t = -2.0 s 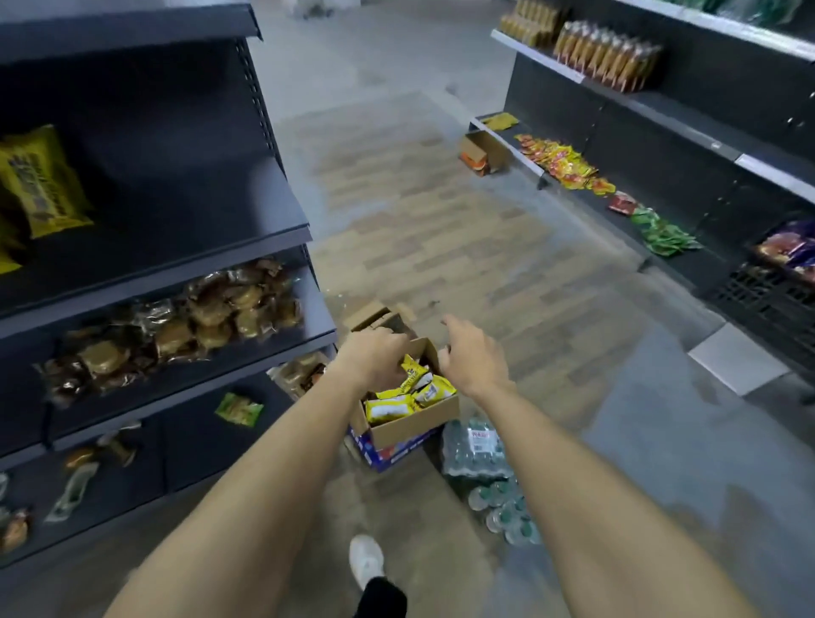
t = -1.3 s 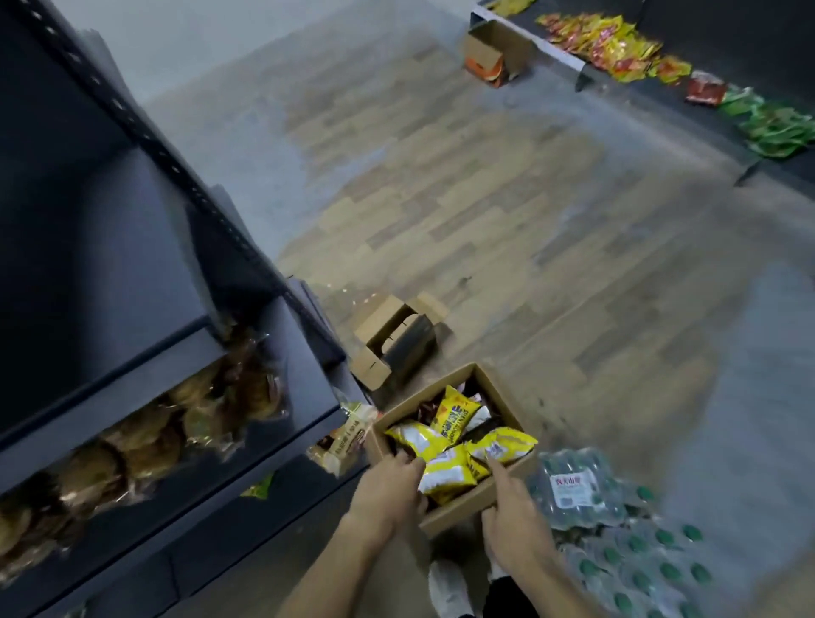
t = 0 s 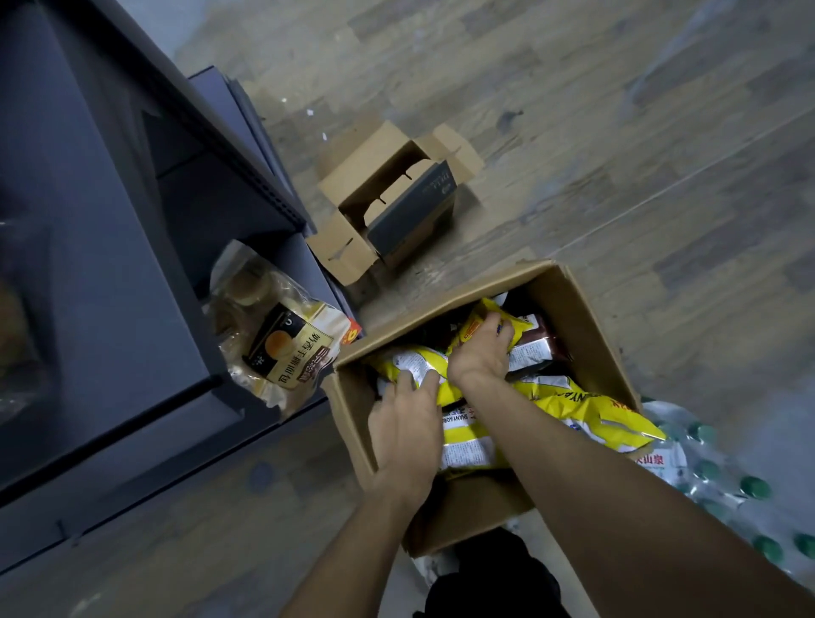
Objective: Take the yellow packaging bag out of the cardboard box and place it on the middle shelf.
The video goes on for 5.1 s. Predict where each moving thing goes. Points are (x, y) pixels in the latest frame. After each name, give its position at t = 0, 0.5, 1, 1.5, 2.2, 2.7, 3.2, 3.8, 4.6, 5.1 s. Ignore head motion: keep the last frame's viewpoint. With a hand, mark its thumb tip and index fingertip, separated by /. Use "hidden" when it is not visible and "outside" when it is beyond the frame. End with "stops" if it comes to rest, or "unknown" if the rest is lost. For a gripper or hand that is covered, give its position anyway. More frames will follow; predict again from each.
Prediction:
yellow snack bag: (414, 367) (465, 422) (430, 392) (428, 391) (449, 488) hidden hidden hidden hidden hidden
yellow snack bag: (489, 326) (520, 330) (495, 360) (497, 357) (686, 433) hidden hidden hidden hidden hidden
left hand: (434, 427)/(432, 397) (454, 381)/(444, 387) (462, 411)/(441, 369) (454, 406)/(425, 372) outside/(458, 466) unknown
right hand: (463, 347)/(484, 321) (517, 356)/(523, 312) (499, 376)/(490, 337) (471, 391)/(486, 344) (653, 611)/(655, 457) unknown

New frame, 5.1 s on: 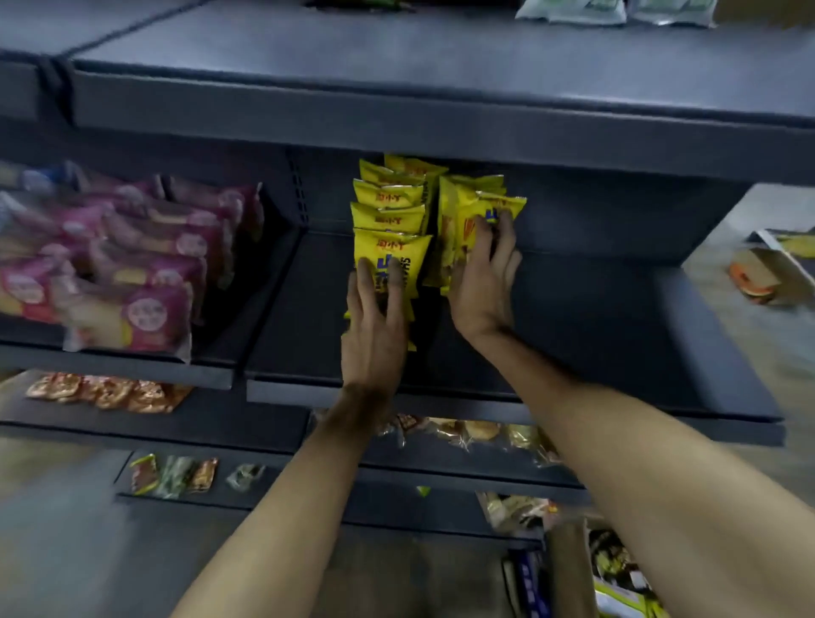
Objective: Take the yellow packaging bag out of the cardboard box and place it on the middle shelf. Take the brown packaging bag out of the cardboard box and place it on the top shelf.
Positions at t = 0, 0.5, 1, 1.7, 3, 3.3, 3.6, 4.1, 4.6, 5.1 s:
yellow snack bag: (387, 278) (386, 281) (385, 279) (386, 282) (415, 317) (415, 317) (415, 317) hidden hidden hidden
yellow snack bag: (484, 232) (466, 234) (461, 238) (462, 259) (462, 259) (462, 259) (462, 259) hidden hidden hidden
left hand: (391, 323)/(389, 259) (404, 314)/(388, 264) (404, 316)/(389, 266) (403, 318)/(379, 266) outside outside outside outside (687, 577)/(686, 571) (630, 592)/(632, 582)
right hand: (465, 268)/(475, 221) (430, 278)/(463, 225) (432, 278)/(448, 230) (444, 365)/(459, 311) outside outside outside outside outside (716, 600)/(707, 589)

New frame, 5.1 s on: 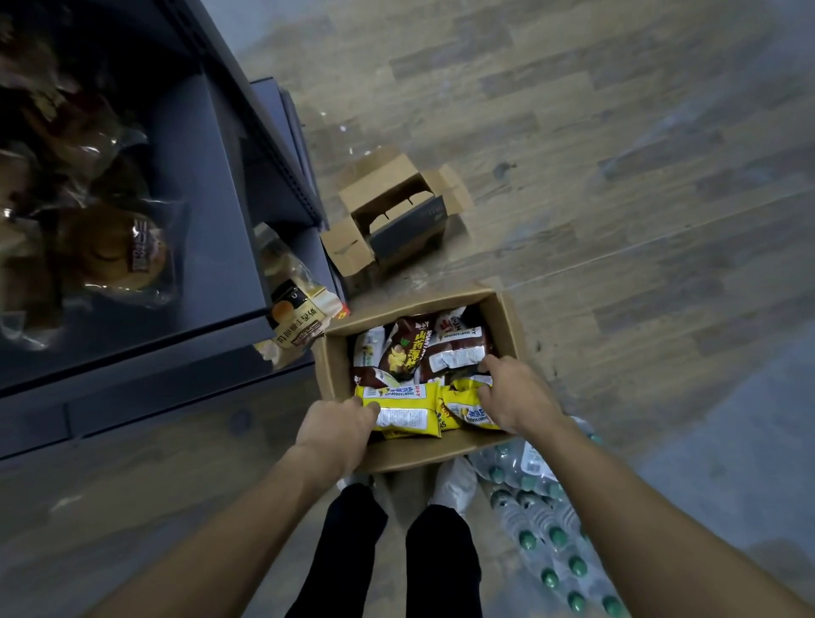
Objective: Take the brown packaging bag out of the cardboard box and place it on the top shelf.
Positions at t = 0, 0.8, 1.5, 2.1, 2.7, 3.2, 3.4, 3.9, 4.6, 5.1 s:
yellow snack bag: (400, 410) (400, 410) (395, 399) (399, 363) (398, 375) (391, 369) (386, 373) (391, 383) (382, 418) (386, 412)
yellow snack bag: (469, 401) (470, 408) (480, 395) (486, 398) (463, 349) (460, 340) (464, 343) (469, 354) (438, 399) (446, 341)
left hand: (355, 426)/(368, 406) (404, 426)/(411, 408) (390, 447)/(406, 403) (379, 388)/(386, 364) (389, 385)/(410, 346) (402, 384)/(395, 357) (392, 381)/(386, 365) (389, 396)/(405, 362) (390, 425)/(388, 387) (392, 414)/(387, 382)
right hand: (484, 381)/(483, 364) (482, 395)/(488, 388) (446, 410)/(463, 382) (447, 409)/(462, 384) (452, 379)/(474, 341) (449, 377)/(445, 331) (449, 373)/(460, 329) (455, 383)/(451, 339) (464, 385)/(432, 349) (449, 366)/(463, 345)

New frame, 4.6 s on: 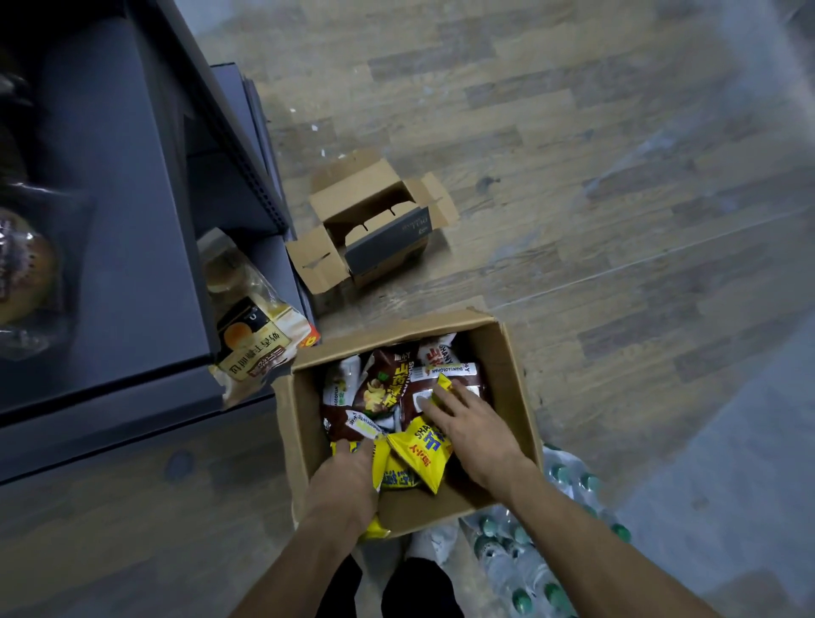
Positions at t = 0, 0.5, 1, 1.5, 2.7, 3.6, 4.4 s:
yellow snack bag: (362, 471) (368, 464) (379, 462) (403, 427) hidden hidden hidden
yellow snack bag: (427, 443) (436, 374) (454, 399) (484, 385) hidden hidden hidden
left hand: (373, 483)/(370, 433) (376, 471)/(369, 429) (395, 471)/(383, 427) (417, 449)/(413, 399) unknown
right hand: (460, 429)/(423, 387) (443, 408)/(460, 383) (429, 440)/(445, 388) (482, 432)/(483, 365) unknown

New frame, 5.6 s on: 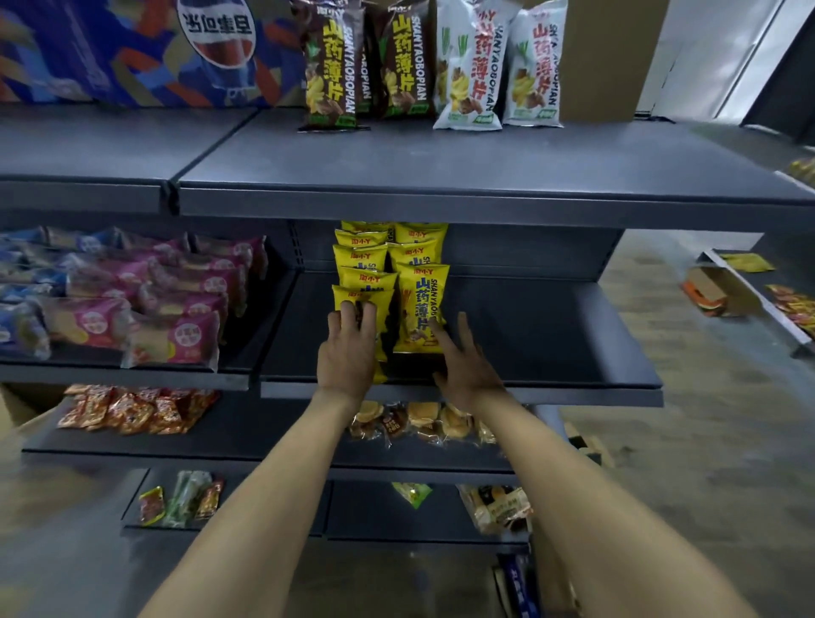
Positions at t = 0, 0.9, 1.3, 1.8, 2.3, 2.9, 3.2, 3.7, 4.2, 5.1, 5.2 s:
yellow snack bag: (362, 319) (484, 280) (476, 250) (475, 241) (475, 244) (474, 253) (474, 253) (474, 253) (474, 253) hidden hidden
left hand: (358, 347)/(361, 315) (473, 294)/(488, 264) (475, 261)/(484, 240) (479, 253)/(486, 233) (480, 256)/(464, 227) (494, 295)/(491, 257) (503, 300)/(520, 271) (549, 430)/(537, 408) (625, 539)/(612, 502) (664, 587)/(653, 560) (646, 594)/(638, 563)
right hand: (440, 373)/(430, 317) (514, 332)/(512, 286) (510, 310)/(514, 266) (519, 310)/(517, 267) (497, 290)/(507, 251) (514, 310)/(518, 265) (553, 316)/(553, 278) (631, 452)/(621, 416) (714, 597)/(702, 558) (709, 590)/(702, 565) (692, 593)/(688, 572)

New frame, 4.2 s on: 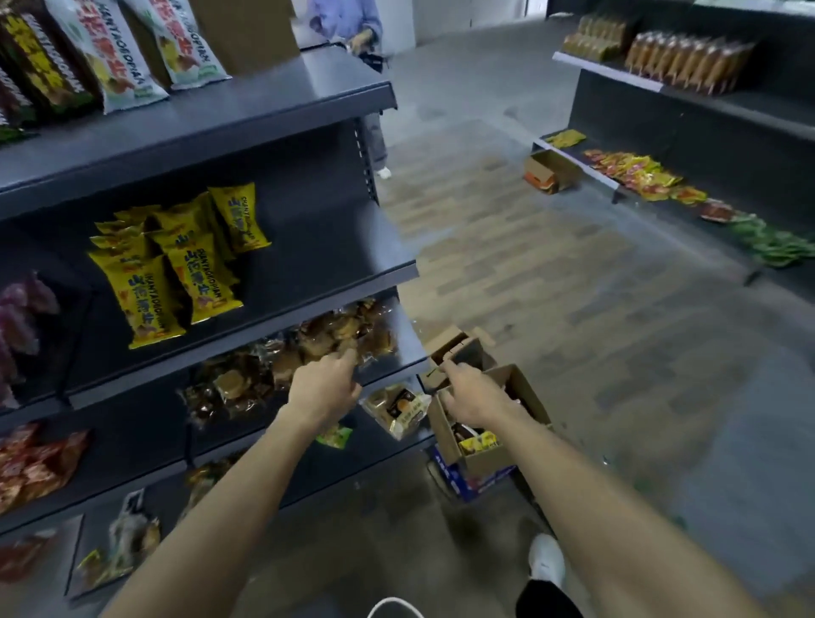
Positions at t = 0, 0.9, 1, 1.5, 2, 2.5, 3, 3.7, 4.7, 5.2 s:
brown snack bag: (475, 413) (475, 413) (475, 413) (475, 413) (475, 413) (475, 413) (473, 409) (471, 397) (470, 396) (468, 403)
left hand: (360, 377)/(353, 357) (489, 407)/(483, 393) (484, 419)/(480, 401) (474, 423)/(469, 412) (484, 414)/(480, 405) (492, 418)/(487, 406) (478, 414)/(474, 398) (475, 404)/(471, 389) stops
right hand: (440, 387)/(439, 368) (523, 394)/(520, 381) (518, 403)/(517, 391) (506, 423)/(506, 412) (504, 420)/(504, 411) (503, 424)/(500, 407) (507, 417)/(496, 398) (503, 407)/(507, 407) (508, 416)/(496, 410) (506, 404)/(507, 391)

